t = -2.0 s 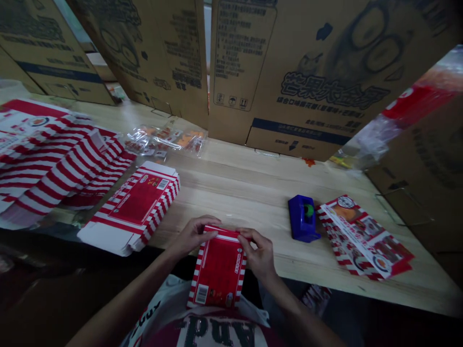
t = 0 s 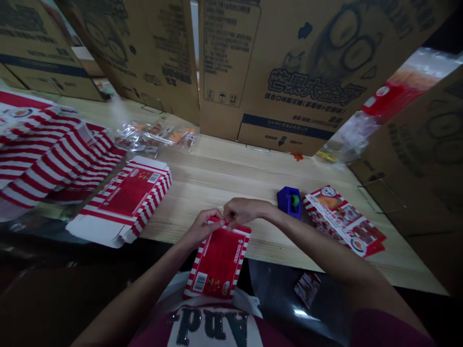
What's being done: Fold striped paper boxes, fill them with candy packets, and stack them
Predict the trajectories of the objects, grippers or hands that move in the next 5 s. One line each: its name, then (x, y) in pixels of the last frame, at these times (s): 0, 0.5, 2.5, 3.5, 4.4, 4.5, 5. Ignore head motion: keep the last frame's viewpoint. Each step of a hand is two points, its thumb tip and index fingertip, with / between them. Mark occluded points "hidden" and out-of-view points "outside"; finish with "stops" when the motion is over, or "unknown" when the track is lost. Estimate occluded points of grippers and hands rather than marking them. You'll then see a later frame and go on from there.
red striped paper box: (219, 260) (220, 262) (356, 219) stops
red striped paper box: (124, 198) (124, 198) (123, 183) (221, 214) (214, 237) (213, 239) (213, 242)
left hand: (225, 222)/(222, 224) (224, 227)/(223, 230) (144, 194)/(116, 167) (206, 208)/(199, 216) (204, 204)/(205, 196) stops
right hand: (229, 228)/(234, 226) (228, 233)/(225, 233) (274, 194)/(280, 187) (235, 208)/(235, 205) (235, 209)/(235, 200) stops

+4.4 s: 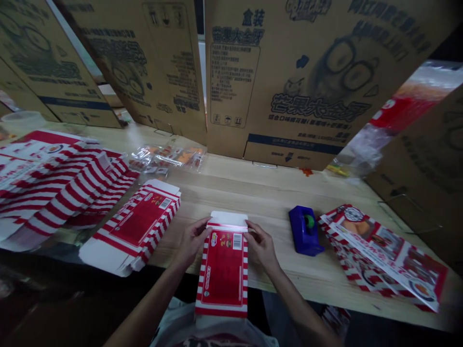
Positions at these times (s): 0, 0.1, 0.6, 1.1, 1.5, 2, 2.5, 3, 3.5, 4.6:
red striped paper box: (224, 267) (224, 269) (224, 273) (224, 280) (227, 281) (228, 278) (230, 278) (240, 274) hidden (206, 273)
left hand: (213, 229)/(214, 220) (214, 229)/(215, 223) (215, 228)/(215, 221) (215, 234)/(213, 239) (217, 235)/(217, 238) (221, 241)/(220, 243) (220, 242)/(223, 240) (223, 234)/(222, 229) unknown
right hand: (246, 233)/(245, 223) (247, 232)/(244, 226) (245, 233)/(244, 225) (246, 239)/(242, 241) (243, 240)/(244, 239) (246, 243)/(246, 246) (248, 247)/(247, 247) (320, 241)/(318, 244) (324, 255)/(321, 258) (233, 245)/(239, 241)

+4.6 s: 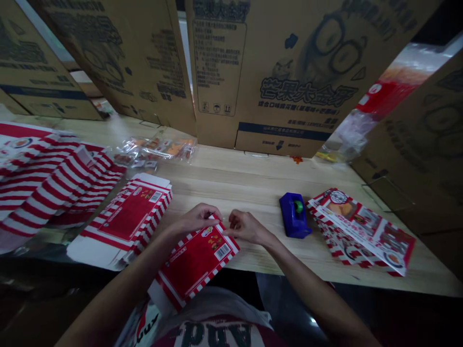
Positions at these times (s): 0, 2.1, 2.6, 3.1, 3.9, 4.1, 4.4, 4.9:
red striped paper box: (197, 260) (219, 222) (216, 233) (206, 227) (199, 225) stops
clear candy packet: (170, 148) (171, 148) (247, 185) (245, 182) (254, 227) stops
left hand: (222, 223)/(221, 223) (218, 236)/(222, 226) (210, 245)/(218, 216) (210, 251)/(213, 213) (206, 242)/(208, 209) (207, 243)/(207, 210) (206, 243)/(207, 209) (209, 246)/(209, 212)
right hand: (225, 233)/(231, 228) (185, 147)/(182, 149) (257, 175)/(257, 178) (253, 164)/(252, 166) (242, 208)/(229, 205) (241, 215)/(227, 210) (238, 211)/(230, 209) (236, 213)/(227, 211)

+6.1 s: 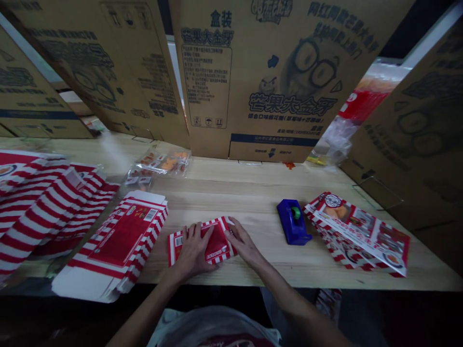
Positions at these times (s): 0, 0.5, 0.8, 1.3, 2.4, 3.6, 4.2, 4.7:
red striped paper box: (204, 244) (219, 255) (217, 270) (217, 284) (215, 289) (219, 291) (230, 286) (230, 276)
left hand: (215, 264)/(212, 226) (219, 250)/(207, 223) (210, 252)/(205, 226) (207, 246)/(201, 252) (203, 245)/(203, 249) (210, 252)/(212, 249) (227, 248)/(220, 244) (229, 238)/(222, 233)
right hand: (227, 231)/(226, 219) (235, 236)/(245, 236) (238, 244)/(241, 227) (234, 247)/(233, 253) (227, 244)/(228, 249) (238, 252)/(234, 255) (308, 230)/(306, 233) (313, 245)/(309, 248)

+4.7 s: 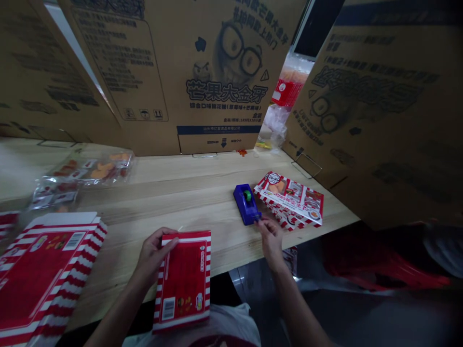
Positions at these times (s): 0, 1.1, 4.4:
red striped paper box: (184, 278) (166, 295) hidden
red striped paper box: (40, 273) (40, 273) (183, 225)
left hand: (179, 240)/(174, 236) (181, 252)/(181, 247) (152, 250)/(154, 259)
right hand: (261, 221)/(259, 225) (184, 258)/(194, 248) (192, 223)/(196, 220)

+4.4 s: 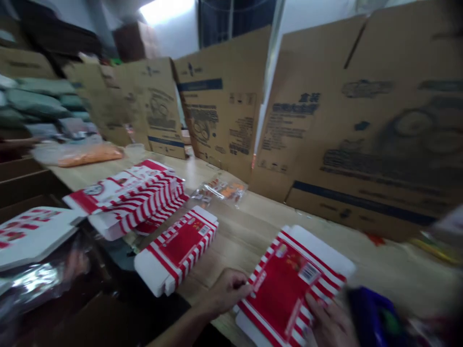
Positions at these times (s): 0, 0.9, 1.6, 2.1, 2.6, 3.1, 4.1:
red striped paper box: (288, 287) (266, 336) (265, 334) (264, 343) (270, 344) outside (258, 325)
left hand: (256, 288)/(252, 297) (253, 280)/(255, 267) (255, 273)/(256, 271) (256, 282)/(257, 285) (257, 279)/(254, 288) (254, 300)/(258, 302) (266, 275)/(259, 270)
right hand: (303, 296)/(303, 294) (292, 306)/(290, 288) (288, 294)/(287, 289) (283, 299)/(284, 298) (287, 299)/(291, 308) (288, 326)/(282, 322) outside

